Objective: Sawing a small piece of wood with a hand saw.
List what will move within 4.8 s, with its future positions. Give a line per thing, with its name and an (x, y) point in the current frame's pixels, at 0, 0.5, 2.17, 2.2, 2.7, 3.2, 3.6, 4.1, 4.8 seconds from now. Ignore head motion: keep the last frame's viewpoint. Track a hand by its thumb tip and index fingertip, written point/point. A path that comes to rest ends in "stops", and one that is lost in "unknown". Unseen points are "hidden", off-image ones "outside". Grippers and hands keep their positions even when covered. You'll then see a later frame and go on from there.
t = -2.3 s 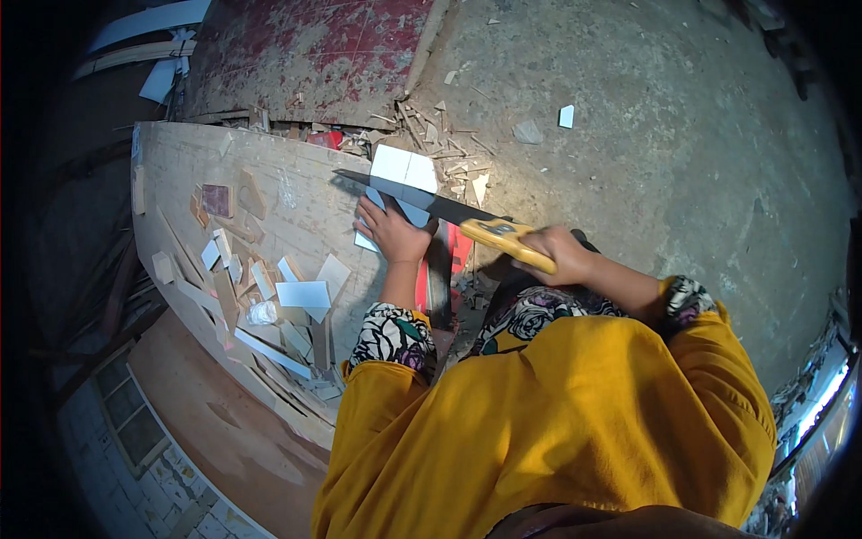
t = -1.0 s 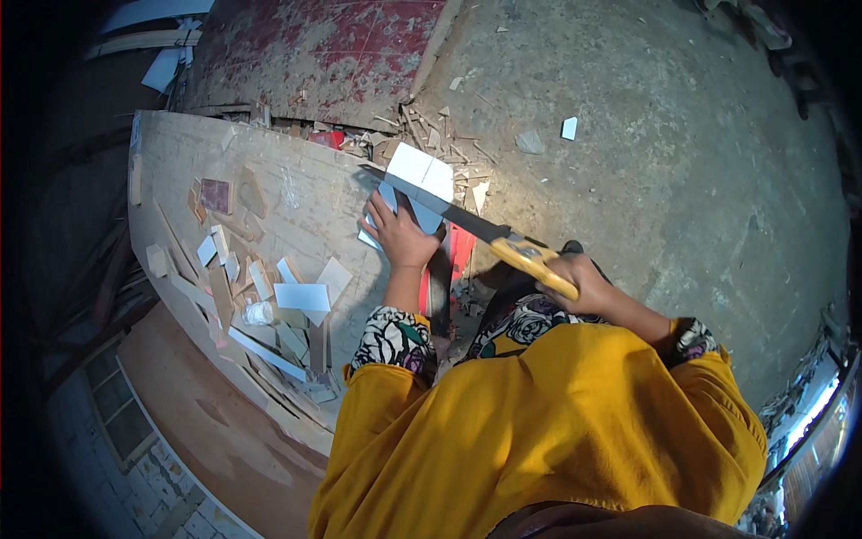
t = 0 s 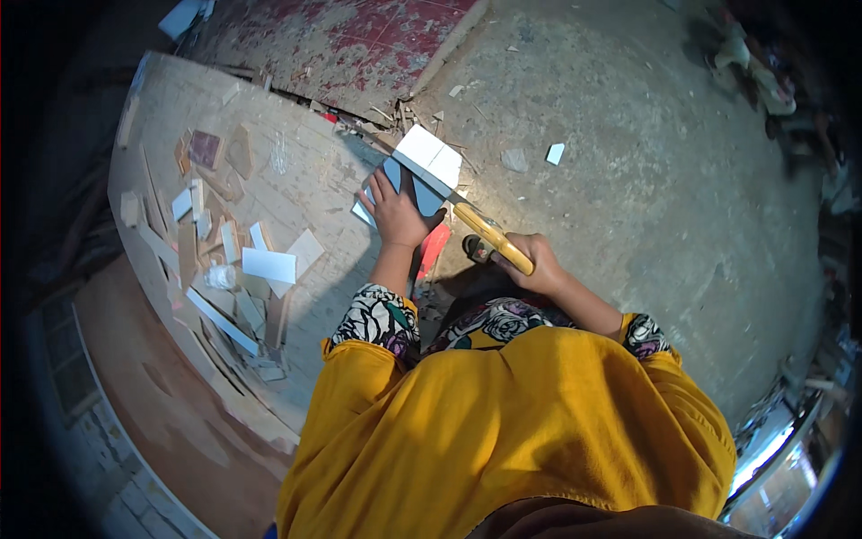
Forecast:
hand saw with yellow handle: (448, 197) (452, 184) (382, 139) (380, 139) (414, 151) (435, 170) (393, 145) (397, 148) (431, 160)
left hand: (439, 208)/(399, 170) (440, 198)/(402, 158) (454, 190)/(402, 151) (453, 190)/(403, 152) (453, 188)/(406, 145) (448, 185)/(397, 145) (455, 193)/(408, 150) stops
right hand: (494, 260)/(503, 257) (502, 241)/(518, 239) (417, 142)/(409, 119) (414, 137)/(405, 114) (471, 200)/(467, 177) (510, 223)/(507, 197) (436, 157)/(428, 134) (456, 188)/(445, 168) (507, 207)/(500, 182)

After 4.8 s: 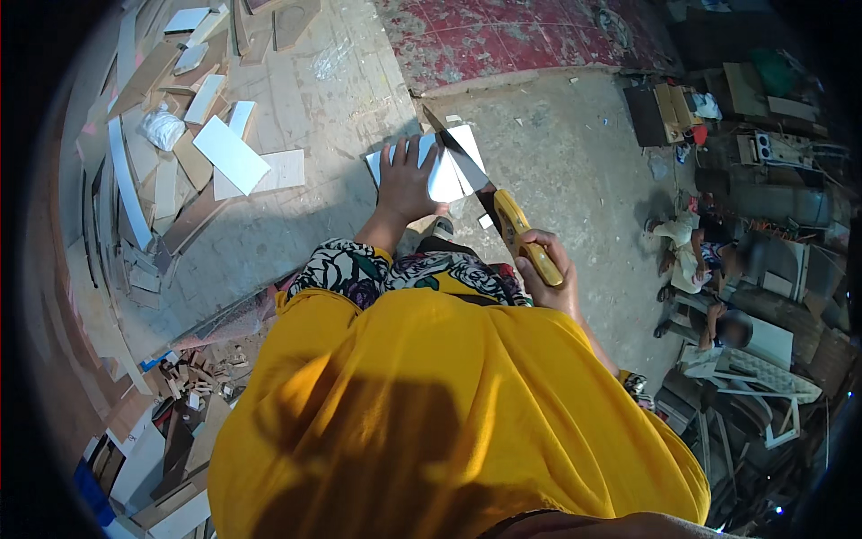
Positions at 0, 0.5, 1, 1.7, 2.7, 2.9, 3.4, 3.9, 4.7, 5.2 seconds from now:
hand saw with yellow handle: (485, 187) (462, 149) (471, 170) (466, 176) (451, 154) (453, 157) (463, 171) (462, 140) (452, 148) (460, 158)
small wooden board with one white face: (428, 167) (425, 167) (418, 158) (412, 163) (413, 159) (414, 160) (413, 156) stops
left hand: (441, 206)/(435, 146) (445, 206)/(435, 145) (429, 163)/(414, 132) (440, 204)/(418, 135) (443, 193)/(425, 134) (443, 191)/(422, 134) (442, 189)/(422, 129) stops
right hand: (518, 262)/(525, 242) (486, 209)/(488, 189) (502, 233)/(515, 224) (487, 239)/(491, 228) (473, 222)/(477, 216) (473, 225)/(479, 220) (500, 238)/(507, 243) (501, 177)/(508, 181) (478, 214)/(490, 205) (479, 223)/(490, 224)

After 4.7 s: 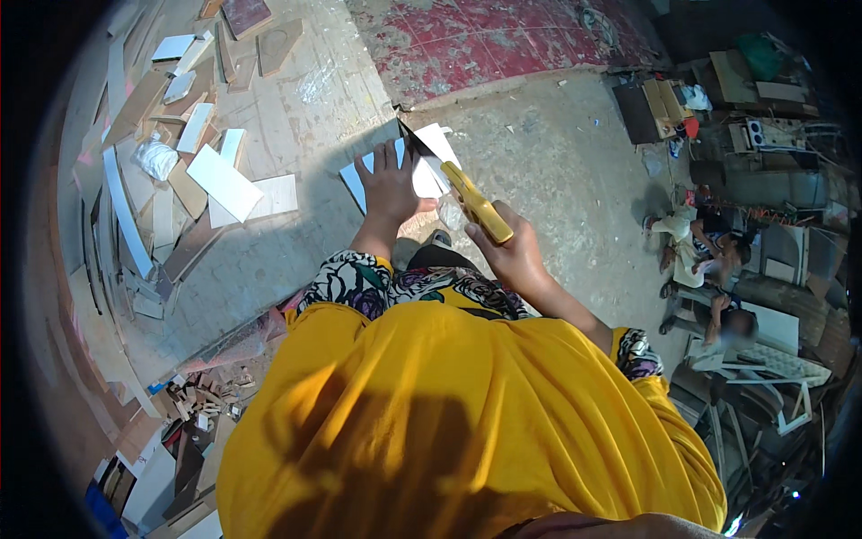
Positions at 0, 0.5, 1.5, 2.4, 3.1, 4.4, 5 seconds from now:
hand saw with yellow handle: (439, 166) (448, 175) (461, 197) (466, 165) (448, 193) (535, 191) (490, 173)
small wooden board with one white face: (403, 168) (403, 168) (401, 164) (400, 168) (398, 157) (414, 151) (368, 138)
left hand: (432, 204)/(408, 144) (429, 203)/(411, 145) (429, 196)/(406, 137) (432, 199)/(408, 143) (401, 166)/(398, 138) (411, 180)/(399, 149) (364, 98)/(360, 89)
right hand: (469, 230)/(480, 219) (471, 238)/(482, 239) (497, 272)/(505, 274) (534, 204)/(532, 173) (471, 271)/(476, 249) (561, 267)/(573, 241) (498, 243)/(514, 215)

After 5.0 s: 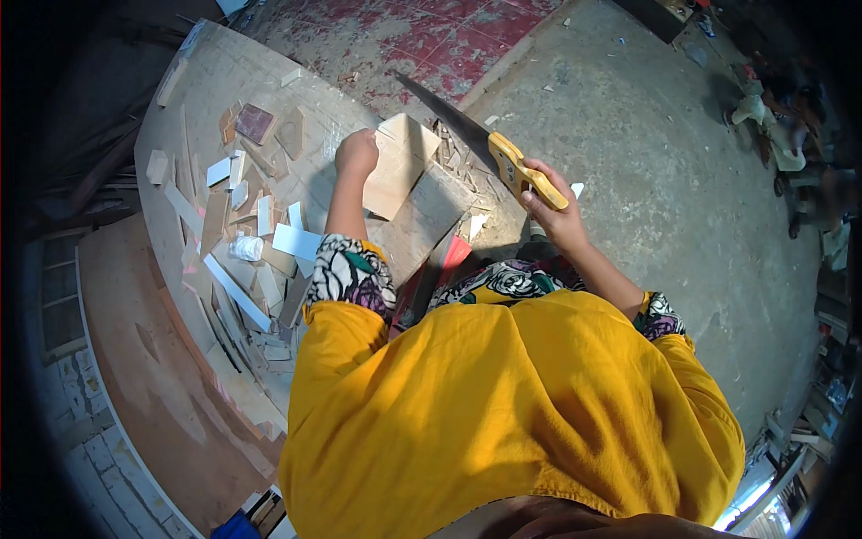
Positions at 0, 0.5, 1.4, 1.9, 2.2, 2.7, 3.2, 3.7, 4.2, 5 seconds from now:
hand saw with yellow handle: (480, 140) (502, 181) (495, 193) (499, 196) (497, 202) (468, 185) (462, 150) (460, 154) (461, 172) (446, 171)
small wooden board with one white face: (397, 163) (403, 163) (427, 171) (433, 169) (430, 166) (429, 166) (424, 160) (434, 164) (430, 164) (425, 163)
left hand: (372, 137)/(368, 132) (393, 139)/(379, 132) (436, 178)/(405, 158) (441, 171)/(413, 152) (438, 167)/(408, 148) (439, 169)/(409, 150) (450, 167)/(411, 144) (465, 183)/(422, 147) (462, 186)/(413, 152) (455, 188)/(407, 153)
right hand: (522, 196)/(525, 163) (548, 244)/(551, 212) (554, 260)/(553, 228) (555, 263)/(552, 231) (550, 266)/(545, 238) (531, 243)/(523, 205) (523, 181)/(513, 147) (521, 196)/(511, 162) (523, 236)/(510, 201) (513, 241)/(494, 213)

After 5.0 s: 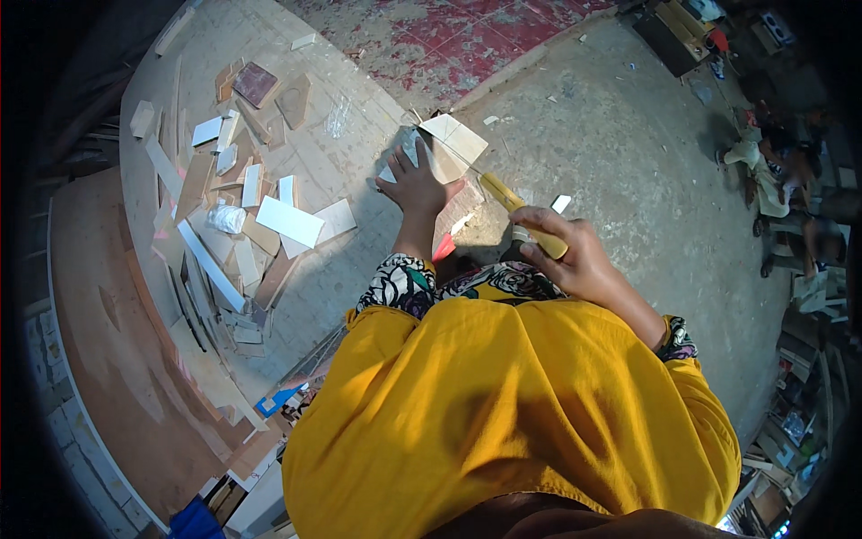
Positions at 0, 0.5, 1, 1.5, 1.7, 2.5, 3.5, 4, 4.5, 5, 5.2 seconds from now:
hand saw with yellow handle: (475, 170) (516, 194) (549, 174) (537, 184) (531, 196) (508, 182) (503, 185) (480, 172) (475, 148) (466, 160) (460, 158)
small wooden board with one white face: (434, 154) (437, 154) (414, 166) (445, 173) (424, 163) (449, 153) (461, 136) (456, 130) (467, 128) (462, 133) (470, 143)
left hand: (460, 184)/(417, 140) (458, 182)/(417, 137) (441, 182)/(391, 144) (428, 181)/(433, 141) (409, 166)/(377, 152) (407, 157)/(397, 151) (429, 138)/(418, 130) (419, 134)/(412, 129) (432, 124)/(426, 119) (424, 136)/(417, 130) (432, 140)/(425, 131)
right hand: (531, 251)/(517, 221) (556, 252)/(562, 237) (601, 244)/(609, 218) (596, 249)/(600, 224) (594, 253)/(597, 227) (566, 246)/(568, 216) (559, 245)/(558, 217) (533, 237)/(525, 200) (518, 198)/(515, 165) (507, 212)/(502, 178) (502, 205)/(495, 173)

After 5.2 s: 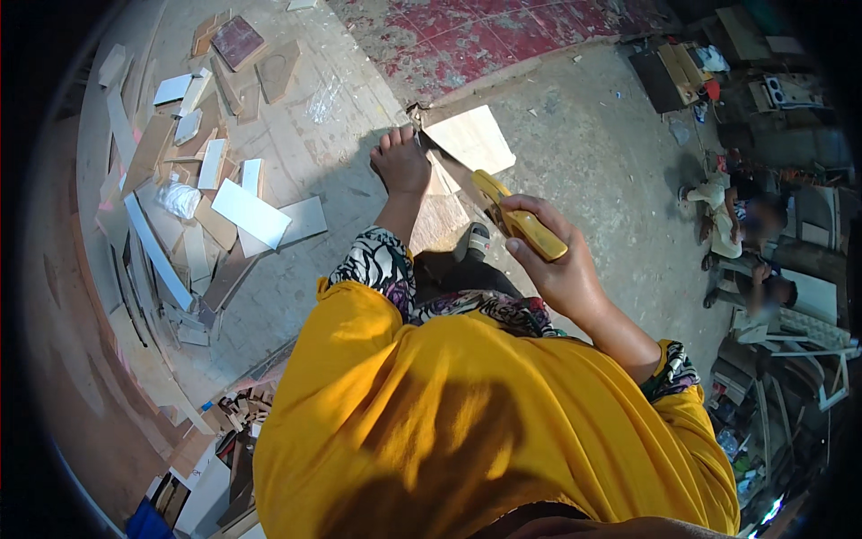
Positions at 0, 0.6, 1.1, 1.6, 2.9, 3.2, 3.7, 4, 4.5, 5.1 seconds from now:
hand saw with yellow handle: (471, 182) (472, 192) (448, 155) (456, 165) (450, 141) (447, 145) (469, 179) (470, 170) (449, 148) (453, 157)
right hand: (510, 242)/(508, 207) (506, 262)/(506, 229) (472, 218)/(474, 185) (494, 225)/(491, 194) (486, 190)/(484, 161) (471, 201)/(471, 171) (494, 250)/(496, 222) (509, 237)/(508, 202) (487, 201)/(483, 173) (487, 215)/(486, 186)

